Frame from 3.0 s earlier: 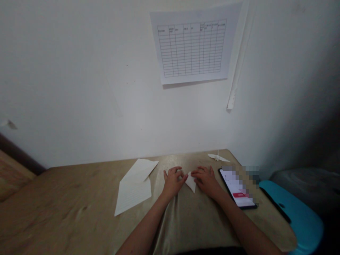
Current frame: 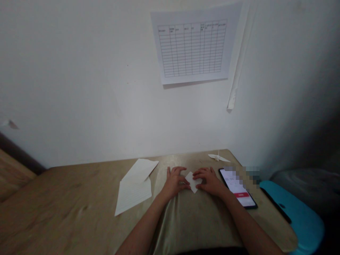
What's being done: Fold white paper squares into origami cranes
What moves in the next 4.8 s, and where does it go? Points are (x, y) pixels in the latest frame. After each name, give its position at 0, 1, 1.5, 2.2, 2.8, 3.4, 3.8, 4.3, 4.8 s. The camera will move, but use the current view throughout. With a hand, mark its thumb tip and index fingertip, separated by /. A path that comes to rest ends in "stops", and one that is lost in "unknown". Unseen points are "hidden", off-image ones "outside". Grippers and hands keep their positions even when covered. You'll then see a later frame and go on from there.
left hand: (191, 187)/(189, 185) (189, 188)/(189, 185) (192, 191)/(191, 186) (190, 185)/(190, 183) (190, 182)/(190, 179) (190, 181)/(190, 179) (188, 184)/(189, 171) (188, 181)/(189, 173) (187, 178)/(189, 171)
right hand: (197, 186)/(193, 180) (195, 186)/(194, 186) (196, 184)/(195, 185) (193, 190)/(193, 180) (194, 190)/(193, 179) (198, 182)/(195, 178) (198, 183)/(195, 181) (197, 180)/(193, 175) (195, 177)/(193, 171)

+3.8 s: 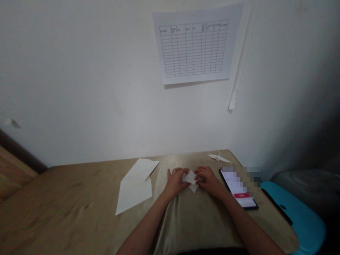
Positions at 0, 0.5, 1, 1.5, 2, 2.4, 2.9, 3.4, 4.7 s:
right hand: (198, 183)/(196, 181) (198, 180)/(193, 175) (196, 177)/(193, 171) (198, 177)/(194, 167) (199, 179)/(195, 166) (199, 180)/(194, 168) (197, 178)/(194, 168) (199, 179)/(194, 168) (199, 182)/(194, 171)

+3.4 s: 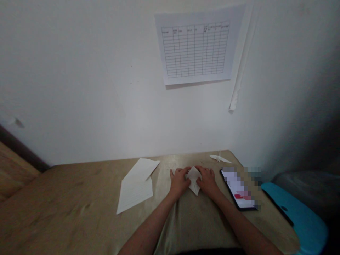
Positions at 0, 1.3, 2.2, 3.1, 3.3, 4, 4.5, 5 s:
left hand: (188, 181)/(191, 168) (194, 187)/(191, 170) (196, 193)/(192, 169) (196, 195)/(191, 170) (194, 186)/(192, 174) (191, 173)/(191, 171) stops
right hand: (200, 180)/(194, 168) (199, 182)/(195, 172) (198, 182)/(194, 171) (198, 179)/(196, 177) (197, 180)/(196, 178) (193, 185)/(192, 182) (192, 185)/(192, 183) (193, 182)/(192, 181)

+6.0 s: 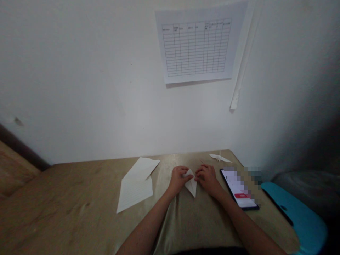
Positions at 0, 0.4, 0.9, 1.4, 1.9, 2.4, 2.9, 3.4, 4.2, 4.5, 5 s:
left hand: (192, 177)/(191, 174) (193, 176)/(192, 174) (190, 172)/(189, 172) (193, 177)/(191, 175) (190, 173)/(190, 173) (187, 168)/(188, 170) (192, 176)/(189, 176) (192, 175)/(190, 175) (190, 173)/(190, 173) (190, 172)/(189, 173) (186, 173)/(187, 171)

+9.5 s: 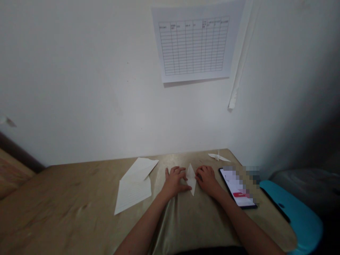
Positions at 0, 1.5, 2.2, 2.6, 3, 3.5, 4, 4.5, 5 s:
left hand: (190, 191)/(187, 182) (184, 176)/(184, 177) (189, 180)/(191, 172) (191, 179)/(193, 171) (192, 178)/(193, 169) unknown

